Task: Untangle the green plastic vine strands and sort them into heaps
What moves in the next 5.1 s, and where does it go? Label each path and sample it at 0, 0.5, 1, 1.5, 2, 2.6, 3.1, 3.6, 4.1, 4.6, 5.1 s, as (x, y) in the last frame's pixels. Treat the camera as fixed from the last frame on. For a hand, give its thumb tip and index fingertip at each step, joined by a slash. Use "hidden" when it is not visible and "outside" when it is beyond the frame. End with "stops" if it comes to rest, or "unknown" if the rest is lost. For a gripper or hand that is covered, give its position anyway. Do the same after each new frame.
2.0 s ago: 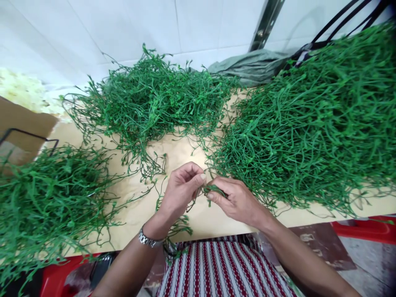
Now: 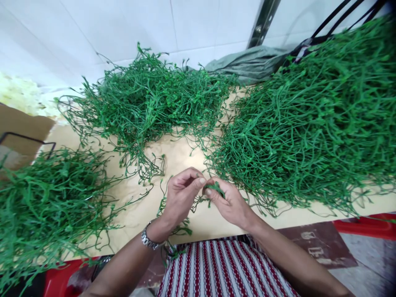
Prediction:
branched green plastic vine strand: (183, 218) (175, 218) (174, 217) (174, 223) (175, 219) (179, 221) (179, 227) (177, 229) (177, 233) (176, 231) (178, 230)
small bunch of green plastic sprigs: (214, 189) (226, 197) (214, 192) (215, 195) (217, 191) (212, 193) (212, 194) (206, 193) stops
left hand: (206, 178)/(204, 184) (193, 157)/(187, 164) (193, 164)/(198, 157) (197, 190)/(200, 191) (193, 186)/(191, 189) (195, 189)/(194, 195) (201, 203)/(199, 204) (196, 191)/(193, 195) (198, 196)/(204, 201) (194, 198)/(195, 201) (195, 197)/(192, 195)
right hand: (204, 191)/(204, 194) (218, 199)/(211, 189) (206, 191)/(199, 188) (211, 192)/(199, 187) (199, 208)/(199, 172) (207, 192)/(199, 192) (201, 201)/(201, 202) (194, 201)/(202, 207) (190, 199)/(205, 208) (197, 200)/(200, 203) (198, 201)/(201, 205)

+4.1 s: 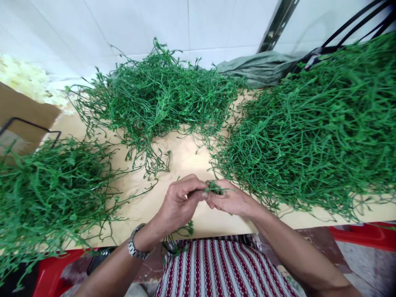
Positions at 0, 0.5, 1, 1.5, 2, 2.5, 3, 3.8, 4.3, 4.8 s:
branched green plastic vine strand: (184, 226) (182, 224) (184, 223) (186, 223) (202, 223) (204, 227) (189, 220) (178, 204) (186, 212) (183, 177)
small bunch of green plastic sprigs: (215, 189) (213, 190) (212, 192) (214, 198) (223, 237) (228, 242) (225, 207) (218, 199) (214, 196) (339, 145)
left hand: (206, 191)/(212, 197) (201, 193)/(202, 196) (202, 192)/(199, 190) (206, 199)/(201, 195) (211, 232)/(205, 238) (211, 234)/(207, 240) (214, 204)/(209, 204) (196, 189)/(193, 191) (212, 178)/(204, 180) (192, 144)/(186, 147)
right hand: (198, 194)/(211, 204) (203, 196)/(205, 199) (204, 197)/(206, 202) (215, 198)/(214, 203) (233, 228)/(225, 236) (237, 234)/(229, 239) (216, 217)/(215, 208) unknown

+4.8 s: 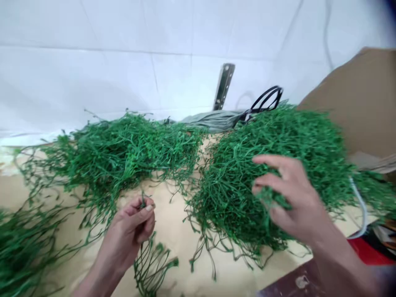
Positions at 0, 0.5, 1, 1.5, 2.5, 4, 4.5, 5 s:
branched green plastic vine strand: (150, 252) (171, 229) (173, 228) (169, 244) (173, 260) (175, 261) (168, 279) (167, 288)
left hand: (161, 205)/(156, 208) (169, 189)/(164, 190) (171, 185)/(165, 183) (173, 200)/(174, 191) (153, 255)/(157, 256) (159, 257)/(159, 253) (156, 259)/(166, 250) (159, 260)/(162, 255)
right hand: (262, 193)/(253, 191) (248, 142)/(253, 126) (265, 133)/(258, 126) (164, 225)/(167, 230) (187, 226)/(176, 214) (176, 241)/(168, 244) (172, 251)/(157, 243) (170, 249)/(161, 248)

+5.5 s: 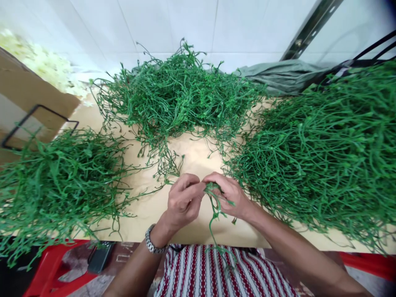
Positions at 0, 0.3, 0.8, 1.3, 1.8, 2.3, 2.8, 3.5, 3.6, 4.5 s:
branched green plastic vine strand: (214, 211) (218, 207) (220, 200) (215, 176) (192, 158) (208, 189) (204, 171) (203, 171) (201, 172) (200, 165)
small bunch of green plastic sprigs: hidden hidden hidden hidden (215, 164) (230, 199) (238, 173) (221, 180) (220, 181) (212, 186)
left hand: (202, 190)/(210, 190) (203, 189)/(208, 190) (206, 188)/(208, 197) (202, 183)/(195, 198) (198, 162)/(198, 169) (214, 206)/(209, 217) (209, 178)/(209, 184) (213, 180)/(215, 182) (213, 178)/(213, 180) (211, 163)/(206, 169)
right hand: (211, 188)/(205, 187) (212, 183)/(205, 184) (216, 168)/(213, 173) (212, 159)/(209, 163) (208, 166)/(216, 173) (232, 203)/(252, 215) (241, 178)/(241, 185) (209, 188)/(210, 187) (210, 187)/(210, 190) (215, 186)/(214, 193)

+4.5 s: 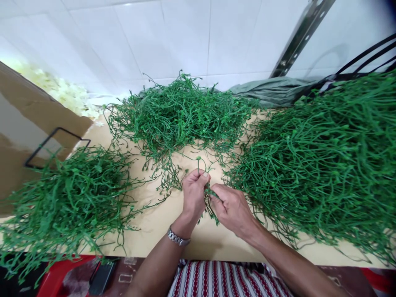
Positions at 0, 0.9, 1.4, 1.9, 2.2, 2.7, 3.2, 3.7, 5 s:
branched green plastic vine strand: (200, 177) (209, 170) (209, 170) (208, 169) (205, 169) (199, 157) (205, 168) (215, 178) (215, 190)
small bunch of green plastic sprigs: (212, 196) (224, 192) (234, 188) (229, 184) (227, 189) (224, 201) (231, 177) (228, 182) (227, 191)
left hand: (211, 174)/(206, 180) (219, 171)/(216, 179) (219, 169)/(215, 176) (222, 172)/(216, 173) (218, 171)/(212, 175) (209, 153)/(202, 159) (211, 158)/(206, 163) (221, 178)/(221, 173) (215, 194)/(213, 198)
right hand: (215, 196)/(215, 204) (220, 192)/(222, 203) (226, 186)/(227, 196) (216, 185)/(214, 188) (217, 187)/(216, 195) (215, 205)/(215, 213) (223, 179)/(220, 174) (220, 182)/(218, 188) (215, 193)/(217, 195)

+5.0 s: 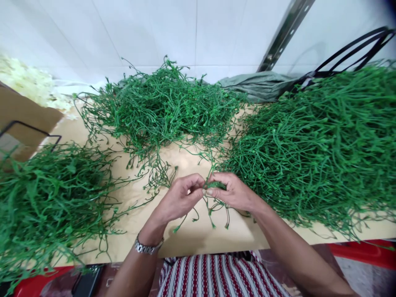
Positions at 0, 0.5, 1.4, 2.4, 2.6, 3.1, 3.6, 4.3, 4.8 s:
branched green plastic vine strand: (204, 186) (206, 210) (200, 176) (199, 176) (199, 176) (200, 175) (195, 168) (199, 164) (198, 166)
small bunch of green plastic sprigs: (217, 186) (216, 220) (211, 181) (212, 183) (216, 186) (218, 183) (215, 174) (230, 179) (210, 177)
left hand: (205, 191)/(203, 194) (199, 216)/(192, 233) (207, 177)/(207, 179) (206, 176)/(203, 177) (207, 177)/(203, 179) (209, 175)/(205, 178) (205, 168)/(202, 170) (202, 163)/(200, 170) (201, 166)/(202, 170)
right hand: (205, 189)/(207, 191) (223, 207)/(219, 218) (197, 186)/(200, 188) (202, 186)/(208, 196) (205, 190)/(207, 198) (212, 185)/(212, 196) (205, 175)/(205, 183) (217, 181)/(215, 186) (200, 178)/(203, 184)

